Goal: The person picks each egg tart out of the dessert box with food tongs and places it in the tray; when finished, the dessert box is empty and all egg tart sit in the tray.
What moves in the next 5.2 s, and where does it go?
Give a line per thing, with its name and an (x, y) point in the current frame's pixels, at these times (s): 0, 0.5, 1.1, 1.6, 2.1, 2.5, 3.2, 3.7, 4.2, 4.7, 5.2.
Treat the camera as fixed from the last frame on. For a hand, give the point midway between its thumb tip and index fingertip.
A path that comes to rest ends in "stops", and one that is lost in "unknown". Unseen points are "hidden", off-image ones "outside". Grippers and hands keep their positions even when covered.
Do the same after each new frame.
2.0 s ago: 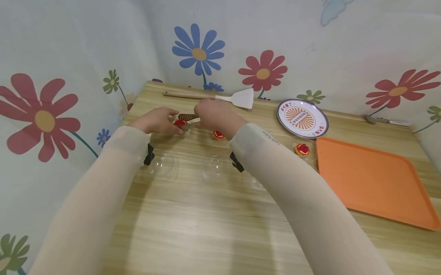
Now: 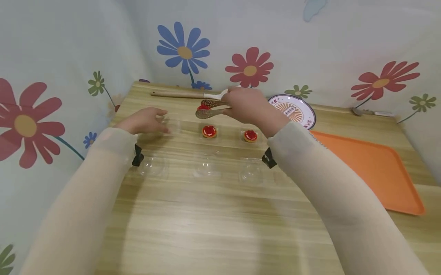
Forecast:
perforated food tongs: (217, 108) (269, 108) (320, 124) (340, 138) (341, 143) (340, 144) (341, 143) (337, 134) (291, 115) (242, 122) (229, 128)
red-topped egg tart: (204, 109) (251, 108) (305, 120) (325, 134) (324, 140) (324, 141) (323, 143) stops
left hand: (167, 122) (168, 122) (169, 122) (168, 122) (169, 122) (168, 122) (168, 122) (174, 114) (199, 120) (207, 127) (207, 130)
right hand: (218, 114) (268, 114) (320, 127) (336, 142) (338, 147) (337, 148) (339, 146) (334, 138) (290, 121) (243, 127) (228, 132)

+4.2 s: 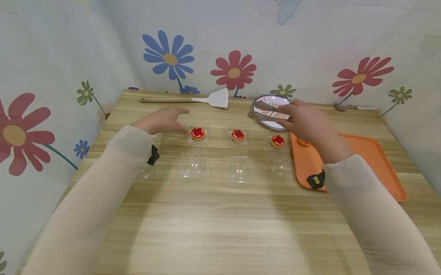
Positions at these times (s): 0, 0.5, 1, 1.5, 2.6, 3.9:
perforated food tongs: (273, 113) (227, 122) (215, 129) (212, 130) (209, 130) (213, 125)
left hand: (186, 122) (194, 129) stops
right hand: (272, 118) (228, 127) (214, 132) (212, 133) (210, 134) (215, 130)

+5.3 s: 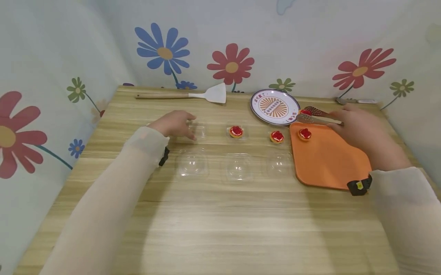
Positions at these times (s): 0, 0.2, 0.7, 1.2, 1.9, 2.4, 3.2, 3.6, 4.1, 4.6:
perforated food tongs: (322, 118) (334, 124) (347, 135) (348, 137) (347, 139) (347, 138) (346, 137) (345, 136) (344, 132) (332, 126)
red-topped egg tart: (305, 115) (318, 121) (331, 133) (331, 135) stops
right hand: (321, 122) (332, 129) (347, 139) (347, 141) (345, 143) (345, 142) (343, 140) (343, 140) (340, 136) (329, 133)

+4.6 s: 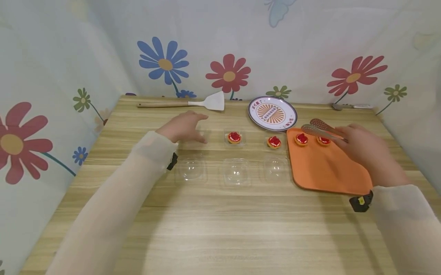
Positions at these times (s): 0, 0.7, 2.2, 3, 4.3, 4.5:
perforated food tongs: (327, 130) (275, 126) (247, 136) stops
left hand: (203, 130) (227, 132) (229, 137) stops
right hand: (324, 137) (275, 131) (247, 138) (245, 140) stops

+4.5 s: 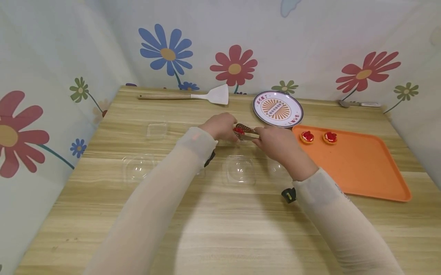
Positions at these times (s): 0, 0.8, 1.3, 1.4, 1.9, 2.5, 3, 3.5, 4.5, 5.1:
perforated food tongs: (249, 134) (250, 133) (252, 130) (255, 129) (273, 123) (312, 120) (347, 126) (365, 134) (371, 141) (371, 142)
red-topped egg tart: (239, 131) (239, 129) (242, 126) (245, 125) (262, 118) (300, 116) (334, 120) (353, 127) (359, 138) (358, 139)
right hand: (249, 140) (250, 138) (254, 136) (256, 135) (274, 131) (309, 128) (342, 132) (361, 142) (371, 150) (373, 153)

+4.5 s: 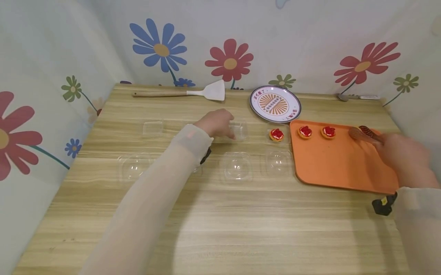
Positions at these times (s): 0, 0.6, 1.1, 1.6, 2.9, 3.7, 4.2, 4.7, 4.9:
perforated food tongs: (369, 136) (370, 137) (369, 136) (366, 134) (345, 128) (297, 134) (297, 136) (294, 134) (293, 135)
right hand: (370, 144) (371, 148) (367, 144) (366, 142) (342, 137) (297, 140) (293, 140) stops

